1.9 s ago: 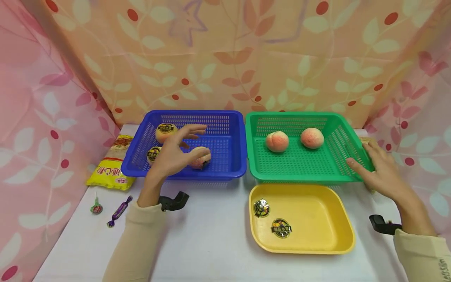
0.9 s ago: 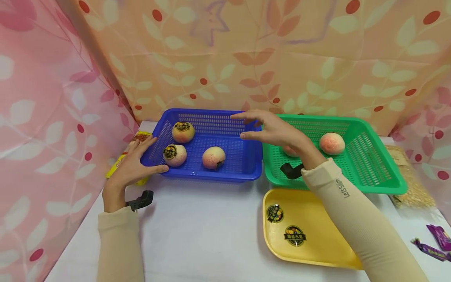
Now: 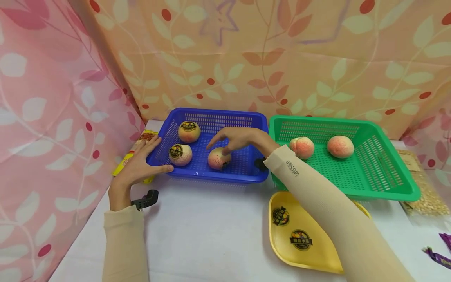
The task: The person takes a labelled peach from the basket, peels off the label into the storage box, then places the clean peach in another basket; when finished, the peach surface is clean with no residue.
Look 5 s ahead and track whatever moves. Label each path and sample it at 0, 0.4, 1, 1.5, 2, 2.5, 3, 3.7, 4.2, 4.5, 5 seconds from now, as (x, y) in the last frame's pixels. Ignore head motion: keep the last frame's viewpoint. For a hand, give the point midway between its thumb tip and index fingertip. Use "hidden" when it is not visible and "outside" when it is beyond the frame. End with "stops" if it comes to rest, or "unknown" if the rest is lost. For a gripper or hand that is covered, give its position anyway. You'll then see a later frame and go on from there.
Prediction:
pink peach: (219, 159) (217, 156) (218, 151) (217, 148) (224, 193) (228, 214) (232, 213) (235, 211) (231, 207) (237, 209) (238, 209)
black and gold sticker label: (225, 165) (217, 162) (214, 155) (214, 149) (219, 196) (224, 216) (233, 214) (232, 210) (226, 205) (240, 208) (244, 213)
right hand: (215, 153) (215, 156) (215, 150) (215, 147) (221, 192) (226, 212) (234, 212) (240, 211) (240, 206) (236, 209) (241, 208)

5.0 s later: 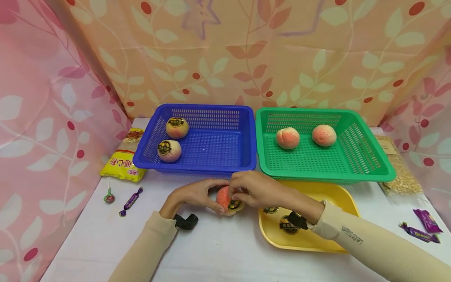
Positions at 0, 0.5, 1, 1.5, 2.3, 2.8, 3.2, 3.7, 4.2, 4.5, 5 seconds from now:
pink peach: (228, 201) (231, 200) (232, 200) (231, 200) (275, 167) (337, 133) (343, 139) (340, 150) (342, 152) (342, 153) (322, 160)
black and gold sticker label: (234, 204) (275, 202) (295, 206) stops
left hand: (230, 202) (231, 200) (231, 201) (231, 201) (269, 167) (329, 132) (340, 139) (337, 150) (340, 151) (339, 149) (326, 151)
right hand: (231, 200) (274, 195) (294, 202) (298, 206) (365, 157) (372, 158) stops

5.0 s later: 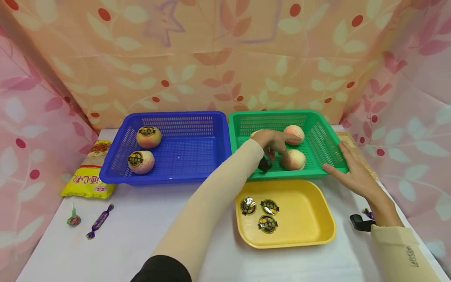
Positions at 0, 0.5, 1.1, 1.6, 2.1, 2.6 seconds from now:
left hand: (296, 149) (279, 144) (171, 142) (123, 156) (120, 159) (121, 159)
right hand: (334, 153) (335, 154) (336, 152) (311, 129) (230, 110) (167, 121)

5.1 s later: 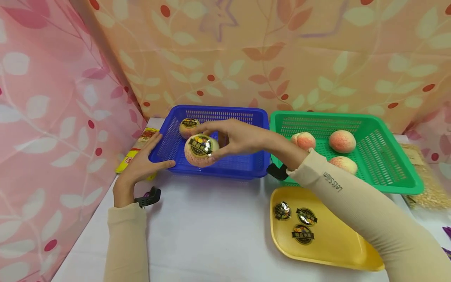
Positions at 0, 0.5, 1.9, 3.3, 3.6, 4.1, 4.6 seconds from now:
pale cream peach: (202, 150) (217, 204) (236, 214) stops
black and gold sticker label: (201, 146) (213, 203) (237, 213) (254, 205) (288, 209) (311, 225) (326, 234)
right hand: (199, 149) (212, 205) (238, 212) (252, 200) (286, 201) (310, 220) (325, 229)

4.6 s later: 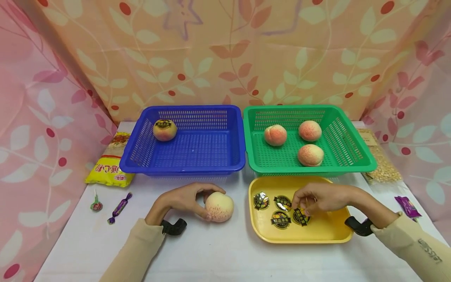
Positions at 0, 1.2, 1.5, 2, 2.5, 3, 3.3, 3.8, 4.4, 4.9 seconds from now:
pale cream peach: (219, 207) (230, 206) (261, 167) (285, 136) (290, 149) (295, 154) (299, 155) (271, 159) stops
left hand: (217, 208) (227, 207) (257, 168) (284, 136) (289, 147) (293, 154) (298, 149) (290, 143) (262, 145) (207, 148)
right hand: (300, 213) (327, 183) (347, 154) (350, 150) unknown

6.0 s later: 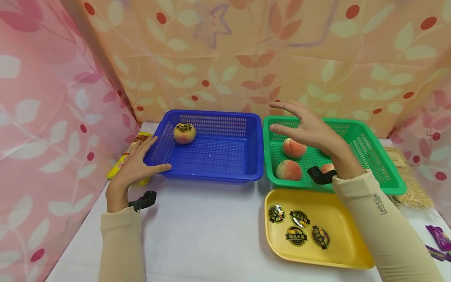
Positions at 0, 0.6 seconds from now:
right hand: (270, 116) (210, 111)

